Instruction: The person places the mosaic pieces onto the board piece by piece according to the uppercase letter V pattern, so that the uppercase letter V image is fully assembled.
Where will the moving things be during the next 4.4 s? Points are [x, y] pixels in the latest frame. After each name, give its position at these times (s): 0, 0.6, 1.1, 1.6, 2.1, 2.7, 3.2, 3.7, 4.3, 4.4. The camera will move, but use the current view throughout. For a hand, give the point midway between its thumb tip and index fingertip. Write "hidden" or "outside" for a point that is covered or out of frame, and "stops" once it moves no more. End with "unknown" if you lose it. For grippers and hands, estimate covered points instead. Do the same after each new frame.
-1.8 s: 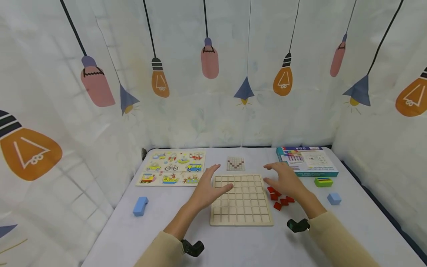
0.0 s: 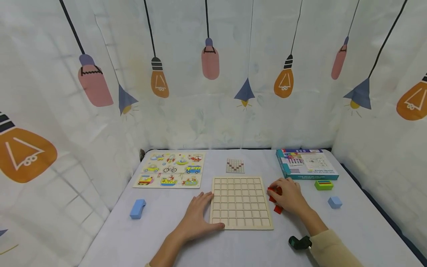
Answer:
red square mosaic tile: [270, 191] [268, 190] [261, 194] [253, 200] [244, 207] [240, 211] stops
right hand: [263, 192] [260, 193] [252, 198] [242, 205] [234, 213] [229, 217] [230, 216] [238, 209] [252, 205] [254, 205]

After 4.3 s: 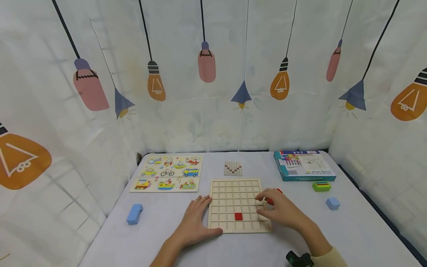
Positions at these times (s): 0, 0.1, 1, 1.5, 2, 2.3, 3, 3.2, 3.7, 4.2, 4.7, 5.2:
red square mosaic tile: [276, 211] [276, 211] [276, 211] [276, 211] [274, 209] [273, 208] [260, 204] [256, 204] [248, 206] [240, 207] [235, 208] [231, 209]
right hand: [250, 208] [253, 207] [268, 213] [269, 215] [268, 214] [266, 212] [252, 207] [248, 208] [239, 209] [232, 210] [226, 212] [221, 213]

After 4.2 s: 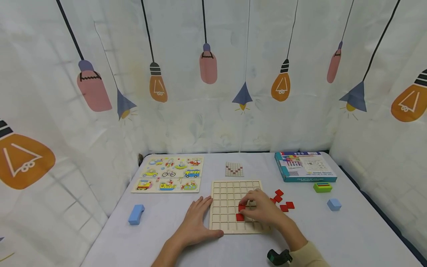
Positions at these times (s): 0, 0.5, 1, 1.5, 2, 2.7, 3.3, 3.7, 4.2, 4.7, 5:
red square mosaic tile: [242, 208] [236, 209] [232, 209] stops
right hand: [233, 211] [227, 212] [223, 213] [222, 215] [224, 211] [236, 208] [252, 203] [258, 202] [262, 203] stops

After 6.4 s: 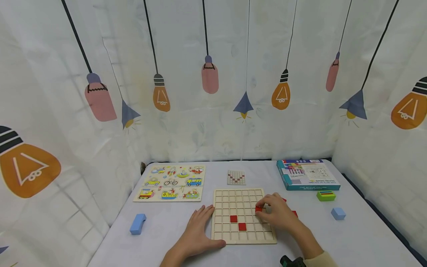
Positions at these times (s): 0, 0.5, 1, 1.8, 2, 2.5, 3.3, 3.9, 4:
red square mosaic tile: [259, 209] [250, 209] [242, 212] [231, 212] [230, 211] [226, 210] stops
right hand: [250, 213] [240, 213] [232, 216] [222, 216] [220, 215] [217, 214] [218, 213] [230, 216] [232, 217]

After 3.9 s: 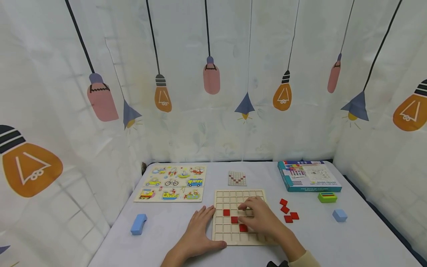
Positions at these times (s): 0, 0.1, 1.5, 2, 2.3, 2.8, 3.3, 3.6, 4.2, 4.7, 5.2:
red square mosaic tile: [288, 219] [288, 219] [288, 219] [288, 219] [288, 219] [289, 219] [285, 217] [280, 215] [264, 214] [251, 213] [239, 211]
right hand: [231, 217] [233, 218] [266, 221] [276, 221] [278, 223] [279, 223] [276, 222] [271, 220] [254, 218] [240, 217] [229, 214]

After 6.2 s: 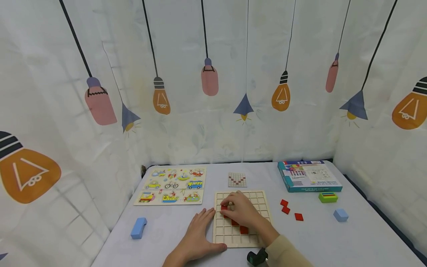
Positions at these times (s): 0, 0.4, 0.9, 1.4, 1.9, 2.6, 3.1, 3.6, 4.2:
right hand: [214, 211] [209, 210] [209, 211] [213, 213] [225, 217] [237, 217] [247, 215] [262, 213] [275, 215]

